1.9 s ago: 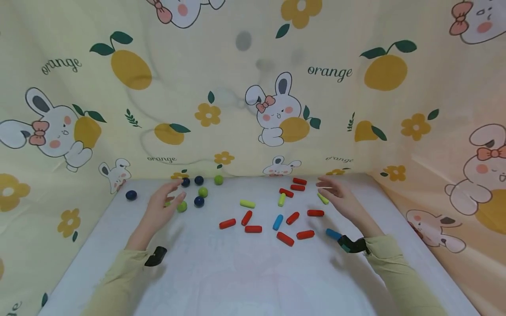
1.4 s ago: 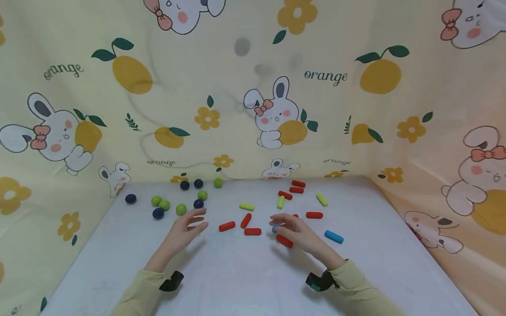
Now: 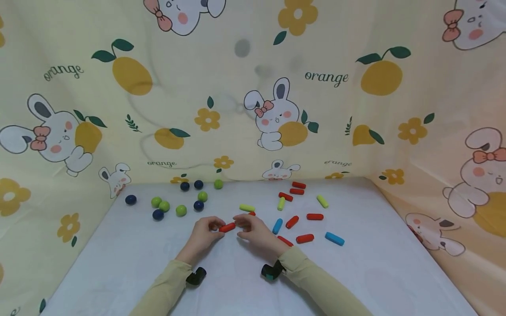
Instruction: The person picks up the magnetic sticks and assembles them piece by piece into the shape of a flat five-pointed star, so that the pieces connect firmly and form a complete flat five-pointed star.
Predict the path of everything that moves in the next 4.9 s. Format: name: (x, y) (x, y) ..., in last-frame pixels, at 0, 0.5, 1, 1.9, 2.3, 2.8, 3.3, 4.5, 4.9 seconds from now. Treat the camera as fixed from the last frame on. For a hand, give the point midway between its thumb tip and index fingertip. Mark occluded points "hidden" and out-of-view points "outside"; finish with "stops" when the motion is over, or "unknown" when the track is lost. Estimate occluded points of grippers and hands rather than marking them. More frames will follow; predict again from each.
red magnetic stick: (228, 227) (233, 235) (241, 248) stops
dark blue magnetic ball: (198, 206) (198, 206) (198, 206) (198, 206) (198, 205) (201, 207) (208, 216) (228, 247) (228, 248)
left hand: (230, 229) (234, 236) (242, 248) (210, 207) (208, 202) (209, 205) (217, 214) (237, 245) (234, 245)
right hand: (240, 226) (242, 233) (249, 246) stops

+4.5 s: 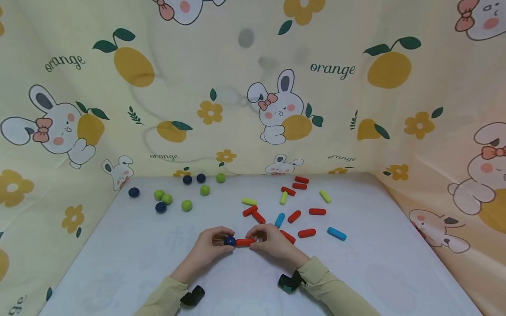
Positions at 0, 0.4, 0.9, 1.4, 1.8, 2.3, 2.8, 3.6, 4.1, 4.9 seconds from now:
red magnetic stick: (288, 237) (288, 237) (288, 237) (288, 237) (286, 237) (286, 236) (283, 236) (246, 229) (240, 231) (234, 231)
right hand: (252, 241) (252, 241) (258, 236) (281, 223) (288, 230) (287, 235) (284, 235) (249, 229) (243, 231) (249, 229)

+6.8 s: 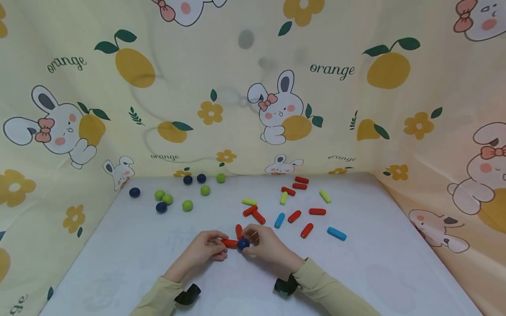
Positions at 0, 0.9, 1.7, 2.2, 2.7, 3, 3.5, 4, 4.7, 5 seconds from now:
red magnetic stick: (230, 243) (238, 248) stops
dark blue magnetic ball: (244, 245) (252, 242) stops
dark blue magnetic ball: (161, 207) (161, 207) (161, 207) (161, 207) (161, 207) (161, 207) (161, 207) (161, 207) (163, 213) (176, 218)
green magnetic ball: (187, 205) (187, 205) (188, 207) (219, 218) (229, 225) (231, 224) stops
left hand: (232, 242) (218, 218) (198, 205) (225, 214) (236, 221) (235, 218) (217, 207) (164, 190) (171, 210) (184, 215)
right hand: (247, 244) (255, 240) stops

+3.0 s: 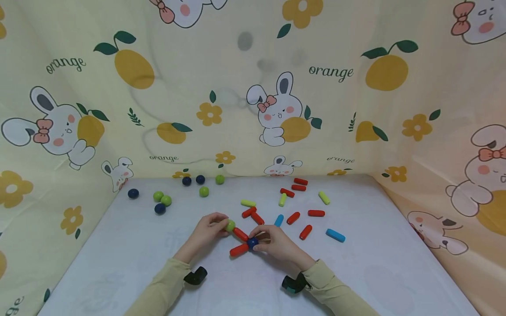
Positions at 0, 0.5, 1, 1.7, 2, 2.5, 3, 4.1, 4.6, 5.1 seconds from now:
red magnetic stick: (241, 234) (242, 235) (242, 234) (242, 234) (242, 234) (243, 234) (243, 235) (239, 249) (233, 256) (234, 256)
red magnetic stick: (239, 250) (237, 249) (237, 248) (237, 249) (237, 248) (236, 247) (235, 245) (223, 247) stops
dark blue magnetic ball: (253, 243) (252, 244) (252, 244) (253, 244) (252, 245) (252, 245) (251, 246) (228, 262) (217, 259) (218, 259)
dark blue magnetic ball: (160, 209) (160, 209) (160, 209) (161, 214) (174, 220) (220, 243) (221, 244) (220, 233) (230, 230) (230, 230)
green magnetic ball: (230, 226) (233, 225) (234, 225) (234, 225) (234, 225) (235, 224) (238, 223) (246, 237) (248, 251) (249, 252)
left hand: (234, 219) (215, 208) (163, 191) (170, 211) (183, 217) (227, 238) (228, 239) (226, 230) (236, 229) (235, 230)
right hand: (256, 242) (255, 243) (255, 242) (255, 243) (255, 242) (255, 242) (253, 244) (248, 236) (251, 247) (259, 217)

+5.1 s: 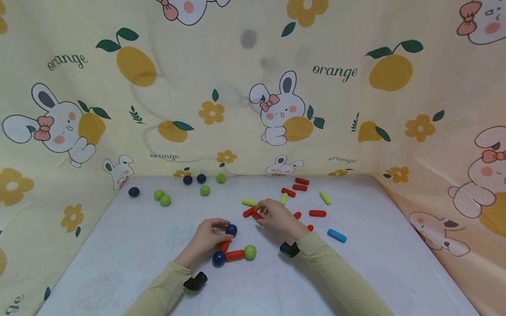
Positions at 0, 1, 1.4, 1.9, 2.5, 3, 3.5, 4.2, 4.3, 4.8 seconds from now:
red magnetic stick: (235, 255) (234, 255) (235, 255) (235, 256) (236, 260) (250, 252) (254, 241) hidden hidden hidden
red magnetic stick: (225, 245) (226, 245) (226, 245) (227, 244) (226, 250) (233, 253) (240, 248) stops
red magnetic stick: (258, 217) (245, 223) (243, 221) (243, 223) (240, 225) (225, 225) (220, 228) stops
dark blue magnetic ball: (219, 259) (219, 258) (219, 258) (219, 258) (221, 265) (242, 267) (252, 256) stops
dark blue magnetic ball: (231, 230) (233, 230) (232, 230) (233, 230) (232, 236) (227, 240) stops
green magnetic ball: (250, 252) (250, 253) (250, 253) (250, 253) (252, 256) (256, 239) (254, 227) hidden hidden hidden
left hand: (236, 229) (238, 229) (237, 229) (240, 226) (242, 227) (232, 225) (227, 222) (222, 223) stops
right hand: (261, 216) (248, 224) (246, 222) (251, 223) (252, 253) (258, 238) (257, 225) (236, 232) (235, 236) (233, 236)

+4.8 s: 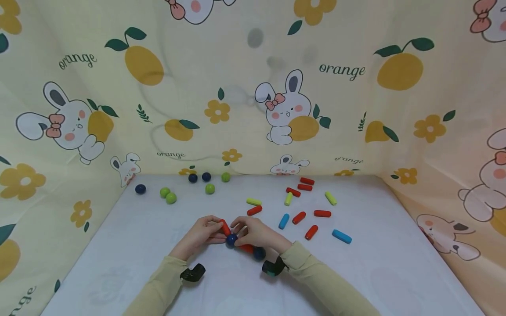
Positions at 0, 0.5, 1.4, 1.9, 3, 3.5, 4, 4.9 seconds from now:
red magnetic stick: hidden hidden hidden hidden (259, 243) (259, 240) (260, 243) (260, 260)
red magnetic stick: (246, 248) (244, 247) (246, 248) (246, 248) (247, 249) (246, 248) (241, 252) (233, 255)
dark blue magnetic ball: (259, 253) (258, 253) (260, 254) (260, 254) (261, 255) (261, 255) (255, 259) (245, 267)
green magnetic ball: hidden hidden hidden hidden hidden (258, 223) (265, 228) (273, 252)
green magnetic ball: (210, 189) (210, 189) (211, 189) (211, 198) (219, 218) (221, 218) (225, 218) (232, 218)
left hand: (228, 223) (223, 215) (216, 179) (219, 198) (228, 218) (229, 218) (232, 219) (237, 220)
right hand: (237, 235) (234, 233) (235, 234) (235, 235) (240, 225) (253, 223) (261, 227) (267, 225)

